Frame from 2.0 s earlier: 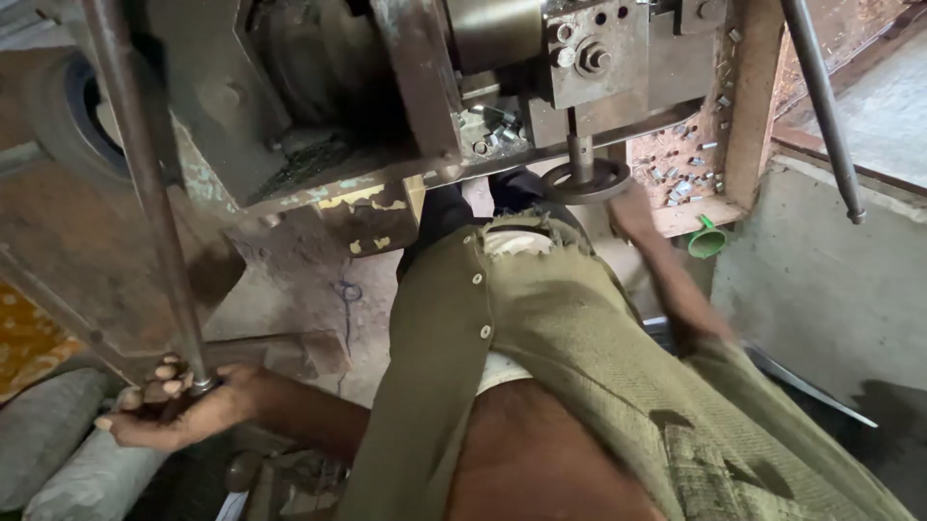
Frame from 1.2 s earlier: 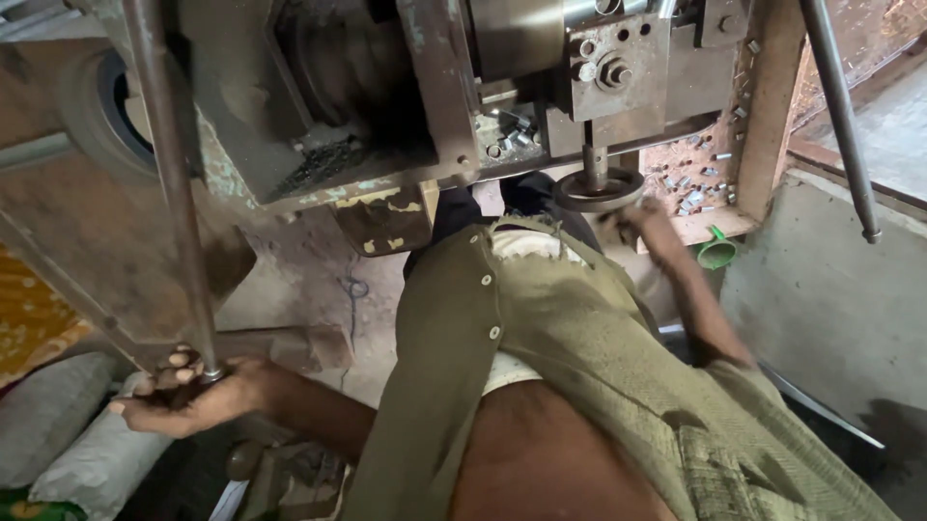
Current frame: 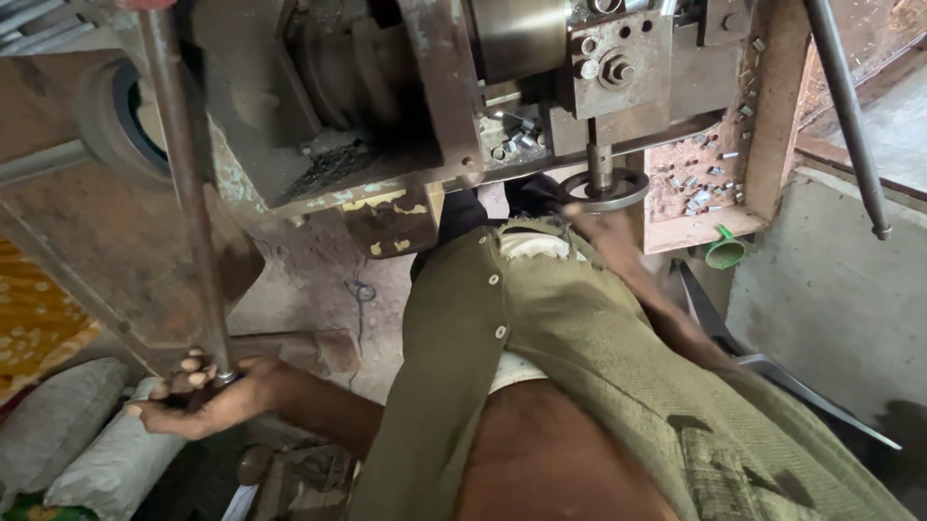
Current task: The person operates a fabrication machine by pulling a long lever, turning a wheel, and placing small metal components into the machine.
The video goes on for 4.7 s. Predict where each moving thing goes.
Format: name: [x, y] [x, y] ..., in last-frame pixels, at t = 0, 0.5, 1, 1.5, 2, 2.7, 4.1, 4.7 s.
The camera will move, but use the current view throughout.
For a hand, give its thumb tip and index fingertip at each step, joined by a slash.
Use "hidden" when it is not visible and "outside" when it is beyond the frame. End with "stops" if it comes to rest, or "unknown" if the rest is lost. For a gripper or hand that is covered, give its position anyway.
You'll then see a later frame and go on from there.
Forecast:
left hand: [185, 406]/[143, 400] [196, 361]/[156, 410] [195, 377]/[149, 398] [143, 422]/[165, 383] [190, 418]/[135, 396] [154, 421]/[122, 381] [131, 409]/[156, 379] [126, 408]/[161, 379]
right hand: [587, 207]/[590, 220] [566, 207]/[564, 214] [598, 222]/[592, 217] [658, 185]/[620, 188] [674, 168]/[641, 195] [582, 220]/[572, 218] [678, 164]/[643, 200] [571, 203]/[570, 182]

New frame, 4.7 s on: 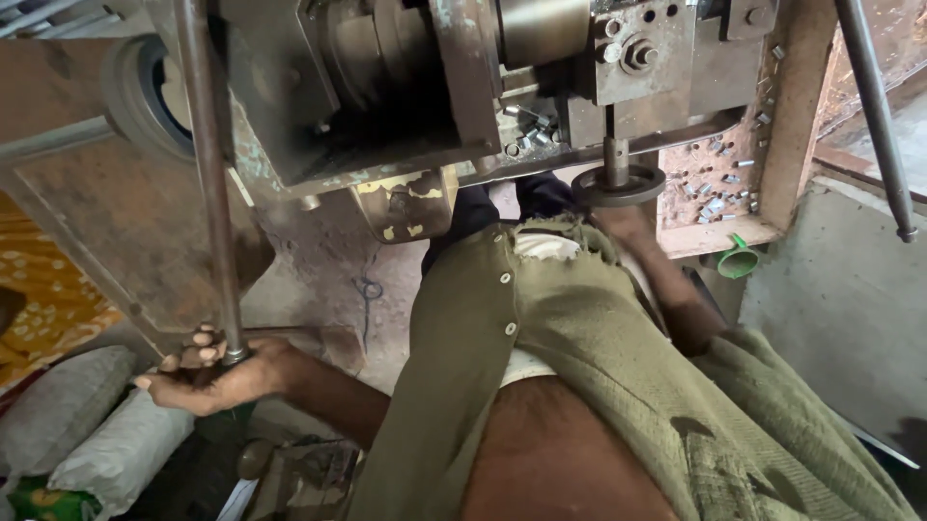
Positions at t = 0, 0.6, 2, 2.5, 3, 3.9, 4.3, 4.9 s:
left hand: [146, 391]/[180, 363] [202, 346]/[174, 381] [145, 383]/[171, 355] [157, 377]/[139, 350] [146, 396]/[161, 361] [145, 385]/[168, 359] [146, 386]/[174, 356] [174, 398]/[177, 354]
right hand: [588, 205]/[587, 185] [598, 196]/[588, 187] [653, 190]/[633, 218] [609, 228]/[604, 234] [576, 221]/[570, 199] [698, 171]/[649, 198] [652, 181]/[630, 193] [581, 213]/[583, 205]

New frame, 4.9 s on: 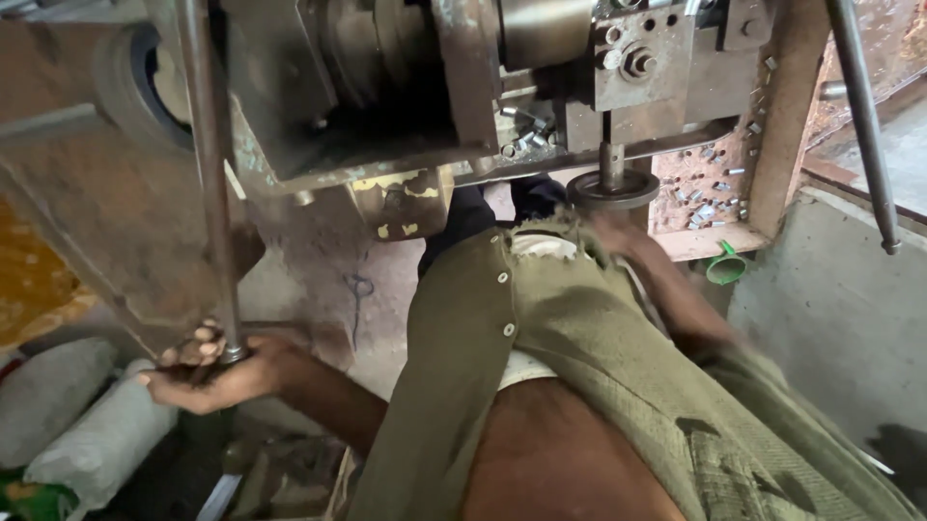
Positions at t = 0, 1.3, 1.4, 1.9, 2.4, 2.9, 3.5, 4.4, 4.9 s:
left hand: [165, 398]/[168, 352] [136, 383]/[160, 358] [132, 384]/[160, 359] [139, 383]/[155, 352] [217, 341]/[170, 373] [137, 393]/[161, 363] [148, 387]/[145, 352] [143, 384]/[162, 358] [132, 386]/[168, 364]
right hand: [577, 217]/[579, 209] [690, 176]/[650, 210] [690, 175]/[657, 213] [558, 203]/[579, 212] [592, 202]/[582, 188] [639, 203]/[633, 194] [693, 173]/[644, 194] [631, 223]/[610, 237] [578, 218]/[582, 208]

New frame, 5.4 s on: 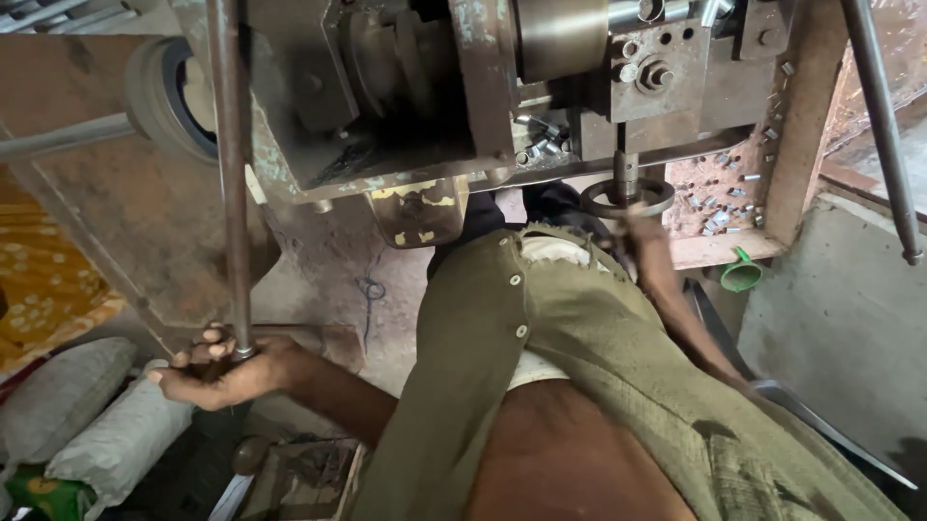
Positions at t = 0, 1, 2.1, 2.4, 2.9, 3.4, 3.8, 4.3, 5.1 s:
left hand: [155, 383]/[183, 361] [187, 389]/[151, 364] [153, 384]/[186, 362] [192, 369]/[144, 369] [166, 390]/[172, 353] [158, 382]/[183, 355] [251, 344]/[205, 380] [159, 386]/[191, 360] [167, 385]/[178, 353]
right hand: [634, 210]/[615, 226] [578, 206]/[592, 191] [616, 208]/[613, 199] [685, 189]/[643, 186] [710, 179]/[672, 218] [607, 200]/[609, 188] [606, 201]/[600, 187] [651, 204]/[642, 196] [710, 183]/[671, 219]

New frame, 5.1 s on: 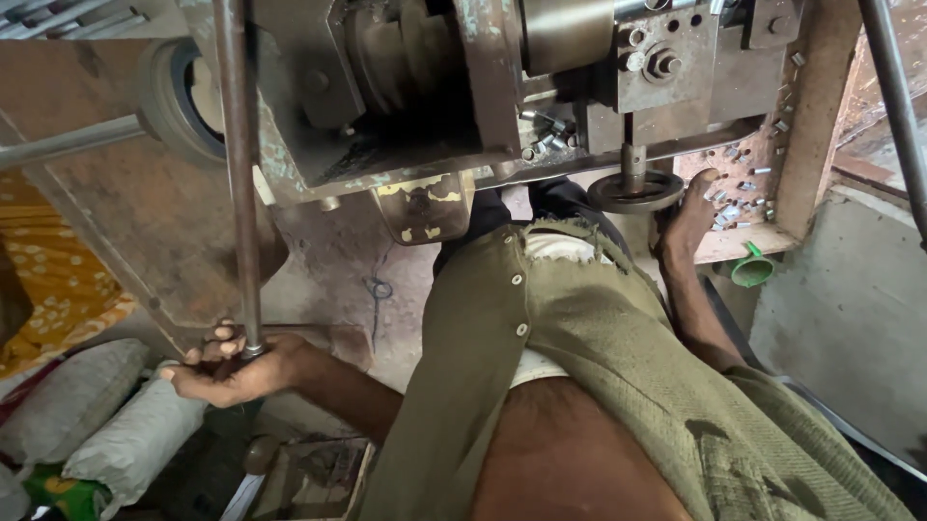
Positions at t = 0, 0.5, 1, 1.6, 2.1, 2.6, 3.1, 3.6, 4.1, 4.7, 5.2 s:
left hand: [174, 385]/[184, 353] [176, 386]/[181, 349] [244, 337]/[204, 375] [174, 387]/[181, 352] [165, 384]/[192, 356] [175, 387]/[182, 356] [234, 337]/[163, 371] [174, 383]/[196, 354] [162, 379]/[187, 352] [167, 374]/[192, 346] [174, 384]/[183, 349]
right hand: [713, 176]/[675, 214] [582, 207]/[587, 196] [602, 201]/[593, 191] [610, 204]/[614, 192] [713, 173]/[658, 186] [705, 167]/[663, 199] [651, 207]/[641, 205] [601, 201]/[597, 189] [597, 206]/[595, 198] [710, 174]/[672, 212] [586, 205]/[597, 217]

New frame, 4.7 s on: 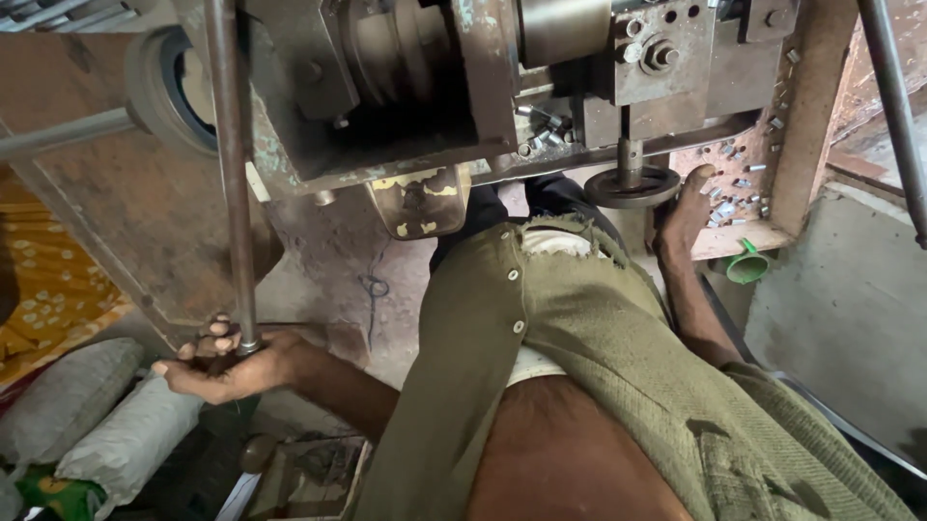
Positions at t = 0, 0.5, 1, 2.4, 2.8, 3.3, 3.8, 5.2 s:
left hand: [162, 376]/[188, 348] [170, 387]/[179, 350] [231, 364]/[192, 382] [183, 384]/[150, 367] [173, 384]/[188, 350] [180, 389]/[194, 355] [160, 378]/[190, 351] [162, 381]/[189, 355]
right hand: [709, 172]/[671, 211] [584, 204]/[595, 216] [604, 195]/[597, 191] [710, 174]/[672, 213] [622, 204]/[618, 199] [585, 215]/[584, 195] [622, 222]/[608, 219] [620, 202]/[607, 217]

